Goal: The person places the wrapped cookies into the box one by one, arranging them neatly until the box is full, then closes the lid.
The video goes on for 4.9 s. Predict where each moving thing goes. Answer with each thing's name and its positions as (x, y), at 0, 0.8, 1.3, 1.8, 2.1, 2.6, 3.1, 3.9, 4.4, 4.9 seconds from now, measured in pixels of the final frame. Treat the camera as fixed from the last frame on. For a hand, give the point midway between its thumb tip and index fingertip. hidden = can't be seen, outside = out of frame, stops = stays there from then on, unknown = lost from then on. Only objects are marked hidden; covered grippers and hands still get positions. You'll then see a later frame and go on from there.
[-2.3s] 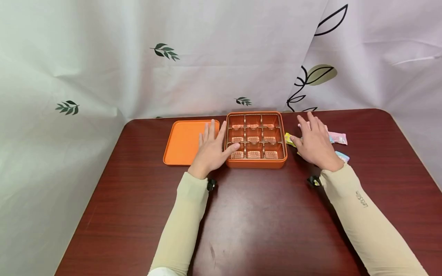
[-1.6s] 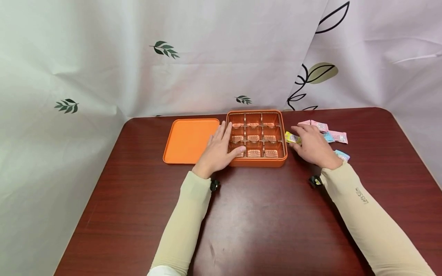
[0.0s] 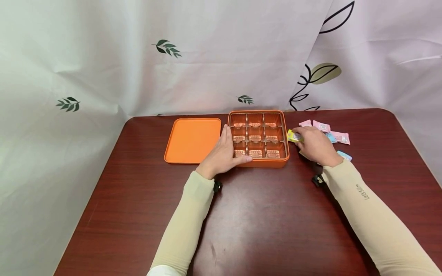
yellow wrapped cookie: (295, 137) (298, 130) (297, 125) (294, 120) (290, 119) (286, 118) (281, 118) (274, 120) (272, 119) (271, 122)
right hand: (294, 136) (298, 129) (298, 123) (294, 119) (290, 117) (285, 116) (281, 117) (275, 119) stops

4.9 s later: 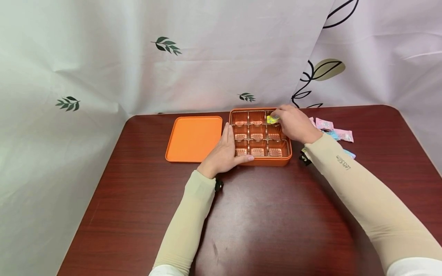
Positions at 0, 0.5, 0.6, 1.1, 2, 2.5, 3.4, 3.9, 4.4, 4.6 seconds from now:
right hand: (276, 117) (275, 118) (274, 119) (275, 118) (289, 121) (297, 130) (307, 147) stops

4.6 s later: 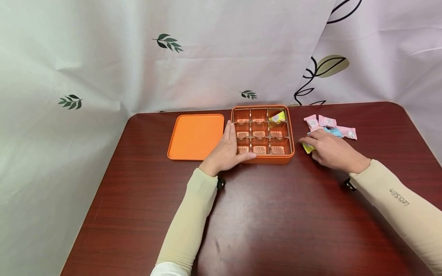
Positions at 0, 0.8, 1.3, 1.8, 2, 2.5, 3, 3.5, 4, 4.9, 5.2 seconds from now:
yellow wrapped cookie: (309, 147) (311, 142) (311, 139) (315, 137) (315, 135) (312, 134) (312, 127) (310, 121) (307, 119) (295, 119) (289, 116)
right hand: (307, 145) (305, 141) (308, 139) (312, 138) (313, 136) (315, 135) (316, 127) (314, 120) (312, 117) (299, 117) (293, 114)

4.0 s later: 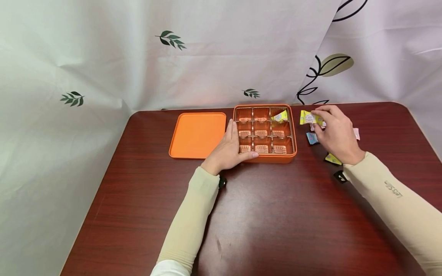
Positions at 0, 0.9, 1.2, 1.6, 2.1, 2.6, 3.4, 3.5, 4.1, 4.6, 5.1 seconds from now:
yellow wrapped cookie: (311, 118) (298, 118) (292, 116) (285, 113) (277, 111) (270, 111) (264, 114) (265, 114) (264, 114) (262, 115) (261, 117)
right hand: (315, 116) (302, 117) (296, 114) (286, 112) (278, 109) (271, 109) (265, 112) (265, 113) (263, 111) (260, 113) (260, 114)

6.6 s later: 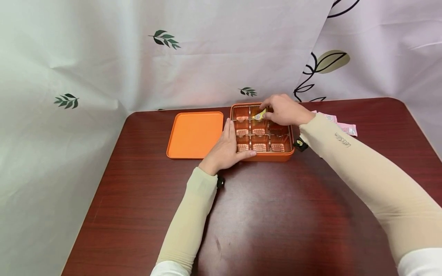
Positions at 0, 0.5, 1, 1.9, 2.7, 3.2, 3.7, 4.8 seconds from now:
yellow wrapped cookie: hidden (330, 157) (330, 157) (330, 157) (331, 152) (332, 151) (329, 148) (326, 148)
right hand: (260, 111) (266, 108) (275, 113) (300, 130) (328, 141) (330, 145) (328, 151) (321, 151)

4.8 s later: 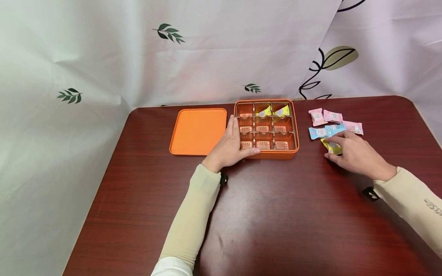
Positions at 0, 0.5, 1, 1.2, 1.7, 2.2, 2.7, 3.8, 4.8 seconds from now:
yellow wrapped cookie: (331, 146) (331, 145) (330, 145) (331, 144) (332, 142) (331, 138) (327, 135) (316, 124) (304, 119)
right hand: (326, 149) (329, 148) (333, 146) (334, 145) (334, 142) (335, 139) (332, 135) (318, 123) (304, 117)

